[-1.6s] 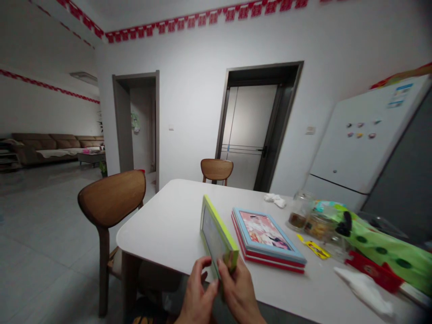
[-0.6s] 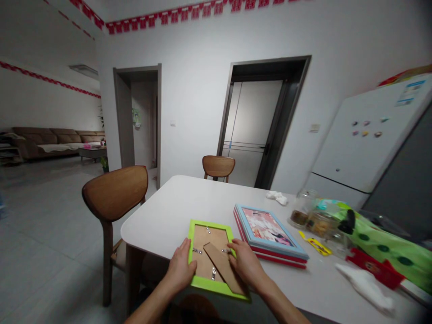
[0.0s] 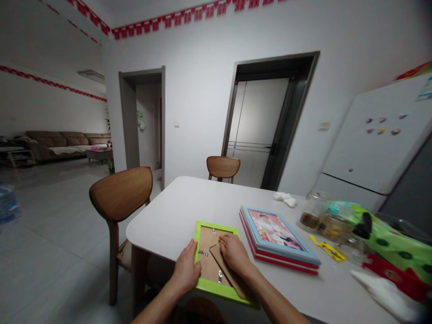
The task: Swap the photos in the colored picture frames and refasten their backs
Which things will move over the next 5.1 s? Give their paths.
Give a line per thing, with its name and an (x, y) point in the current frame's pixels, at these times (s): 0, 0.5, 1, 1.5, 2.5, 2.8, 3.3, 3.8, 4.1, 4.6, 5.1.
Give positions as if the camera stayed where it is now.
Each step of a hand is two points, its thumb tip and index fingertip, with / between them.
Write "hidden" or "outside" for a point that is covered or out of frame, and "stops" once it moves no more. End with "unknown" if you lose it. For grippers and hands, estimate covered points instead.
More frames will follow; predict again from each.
lime green picture frame: (222, 258) (221, 259) (222, 258) (223, 260) (226, 265) (226, 265) (225, 263) (222, 255) (225, 257) (230, 262) (230, 262)
brown backing board with stand: (221, 258) (221, 258) (221, 258) (221, 258) (221, 250) (209, 247) (171, 244) stops
girl photo with cream paper insert: hidden hidden hidden hidden hidden hidden (223, 260) (223, 250) (217, 237) (196, 251) (198, 252)
left hand: (196, 264)/(196, 242) (197, 264)/(197, 242) (198, 263)/(199, 242) (197, 263)/(197, 242) (203, 254)/(203, 246) (186, 238)/(187, 239) (155, 236)/(157, 233) (231, 281)/(228, 251) (217, 259)/(225, 238) (176, 262)/(177, 245) (184, 282)/(192, 255)
right hand: (222, 241)/(220, 244) (215, 235)/(211, 233) (205, 248)/(203, 249) (224, 279)/(215, 275) (228, 256)/(222, 244) (226, 251)/(222, 239) (248, 266)/(248, 249) (244, 251)/(248, 234) (240, 251)/(247, 235) (250, 261)/(252, 249) (250, 262)/(252, 252)

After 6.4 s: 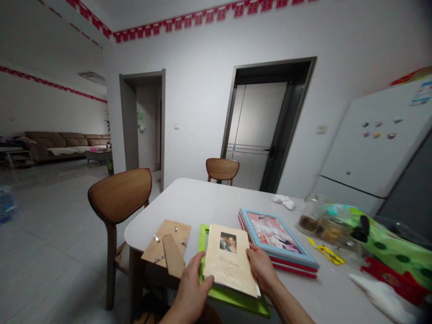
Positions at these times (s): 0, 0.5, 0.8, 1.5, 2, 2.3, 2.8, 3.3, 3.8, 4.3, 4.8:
lime green picture frame: (228, 267) (226, 264) (230, 263) (230, 263) (230, 263) (230, 263) (230, 263) (229, 263) (223, 261) (222, 259) (220, 258)
brown backing board with stand: (168, 245) (168, 245) (168, 245) (187, 228) (225, 234) (220, 251) (219, 253) (228, 259) (223, 258) (219, 257) (219, 257)
girl photo with cream paper insert: (229, 258) (225, 257) (222, 259) (237, 243) (237, 243) (237, 243) (237, 243) hidden hidden hidden hidden
left hand: (210, 279)/(206, 255) (212, 297)/(217, 284) (193, 290)/(201, 268) (201, 254)/(209, 244) (242, 256)/(249, 241) (241, 280)/(243, 255) (214, 278)/(207, 251) (226, 289)/(226, 268) (220, 292)/(220, 277) (217, 296)/(215, 280) (214, 297)/(210, 282)
right hand: (242, 250)/(234, 241) (236, 248)/(235, 249) (236, 255)/(240, 255) (203, 249)/(194, 245) (242, 240)/(231, 246) (242, 254)/(237, 261) (231, 268)/(228, 254) (242, 272)/(237, 261) (234, 274)/(230, 265) (223, 290)/(216, 281) (221, 278)/(214, 267)

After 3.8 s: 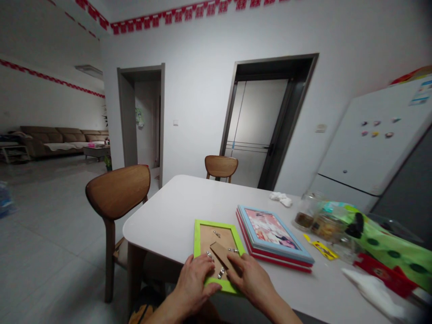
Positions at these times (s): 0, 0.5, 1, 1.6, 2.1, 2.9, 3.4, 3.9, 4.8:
lime green picture frame: (220, 256) (219, 254) (217, 253) (215, 254) (216, 252) (216, 257) (218, 258) (219, 263) (216, 265)
brown backing board with stand: (220, 253) (216, 252) (216, 252) (216, 252) (216, 252) (216, 252) (216, 252) (218, 263) (216, 264)
left hand: (217, 286)/(217, 271) (214, 290)/(212, 275) (210, 291)/(207, 277) (213, 292)/(205, 281) (210, 290)/(205, 280) (207, 291)/(204, 280) (204, 290)/(203, 277) (202, 296)/(203, 282) (210, 312)/(212, 290)
right hand: (230, 268)/(226, 260) (219, 284)/(213, 276) (218, 273)/(211, 262) (203, 252)/(202, 260) (204, 252)/(200, 255) (216, 246)/(213, 244) (235, 251)/(232, 258) (225, 241)/(224, 247) (214, 227)/(217, 232)

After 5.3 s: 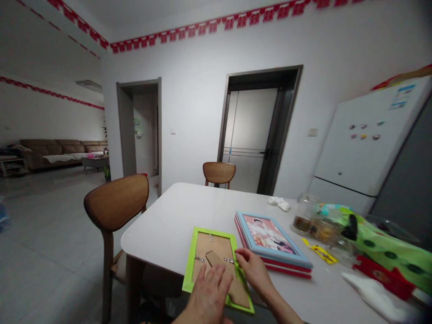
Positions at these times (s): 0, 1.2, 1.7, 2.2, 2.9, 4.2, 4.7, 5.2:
lime green picture frame: (216, 266) (274, 233) (237, 218) (220, 210) (213, 207) (220, 222) (233, 265) (226, 275)
brown backing board with stand: (216, 263) hidden hidden hidden hidden hidden (230, 260) (227, 271)
girl photo with cream paper insert: hidden (273, 233) (237, 218) (220, 210) hidden (220, 221) hidden hidden
stack of blue and red picture frames: (269, 240) (269, 240) (238, 232) (220, 224) (219, 215) stops
left hand: (231, 318)/(231, 279) (261, 245)/(255, 231) (222, 234)/(220, 218) unknown
right hand: (237, 252)/(234, 254) (292, 235)/(288, 231) (254, 228)/(248, 227) (242, 216)/(241, 215) (231, 211)/(236, 189) (218, 241)/(215, 235) (254, 251)/(243, 246) (249, 273)/(243, 256)

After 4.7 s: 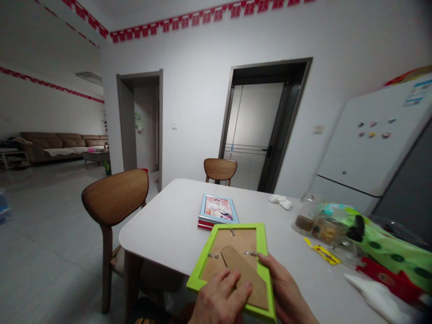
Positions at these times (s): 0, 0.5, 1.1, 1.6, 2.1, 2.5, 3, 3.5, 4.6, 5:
lime green picture frame: (234, 265) (226, 274) (224, 271) (225, 272) (223, 270) (223, 269) (221, 268) (220, 268) (226, 269) (226, 269)
brown backing board with stand: (234, 265) (227, 273) (222, 269) (222, 269) (222, 269) (222, 269) (222, 269) (222, 269) (219, 261) (204, 255)
left hand: (240, 307)/(251, 285) (243, 317)/(249, 308) (214, 317)/(217, 292) (214, 317)/(218, 287) (211, 314)/(215, 281) (211, 314)/(214, 284) (213, 314)/(216, 288) (211, 319)/(213, 280) (211, 290)/(209, 267) (188, 248)/(188, 240)
right hand: (257, 251)/(245, 245) (249, 272)/(244, 254) (245, 264)/(241, 261) (240, 266)/(236, 261) (224, 291)/(220, 292) (220, 281)/(219, 283) (204, 255)/(204, 257) (217, 240)/(217, 241) (229, 264)/(225, 252) (219, 254)/(217, 248)

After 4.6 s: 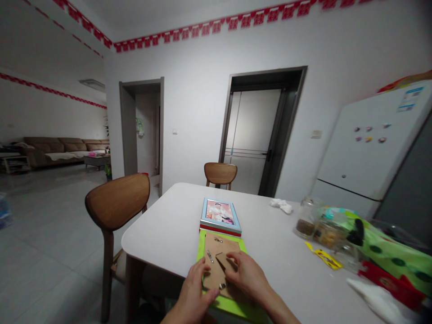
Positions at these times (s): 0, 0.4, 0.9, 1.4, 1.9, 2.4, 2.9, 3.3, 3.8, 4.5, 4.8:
lime green picture frame: (228, 272) (228, 272) (227, 271) (231, 267) (239, 272) (239, 275) (240, 276) (239, 276) (239, 280) (238, 275) (237, 275)
brown backing board with stand: (222, 264) (208, 257) (178, 255) stops
girl photo with cream paper insert: hidden hidden (226, 270) (229, 257) (201, 256) (206, 265) (207, 265) (204, 244) (232, 256) (239, 268) (237, 270)
left hand: (214, 295)/(212, 272) (191, 252)/(191, 245) (164, 248)/(164, 242) (245, 297)/(243, 264) (184, 262)/(185, 242) (191, 287)/(197, 270) (197, 293)/(208, 272) (192, 263)/(200, 248) (229, 270)/(232, 262) (221, 310)/(223, 276) (224, 310)/(230, 291)
right hand: (232, 269)/(227, 257) (222, 258)/(220, 252) (251, 273)/(251, 254) (244, 252)/(253, 238) (262, 269)/(262, 254) (263, 273)/(263, 263) (264, 275)/(263, 265) (262, 267)/(261, 258) (249, 253)/(241, 246) (249, 251)/(240, 247) (246, 252)/(242, 250)

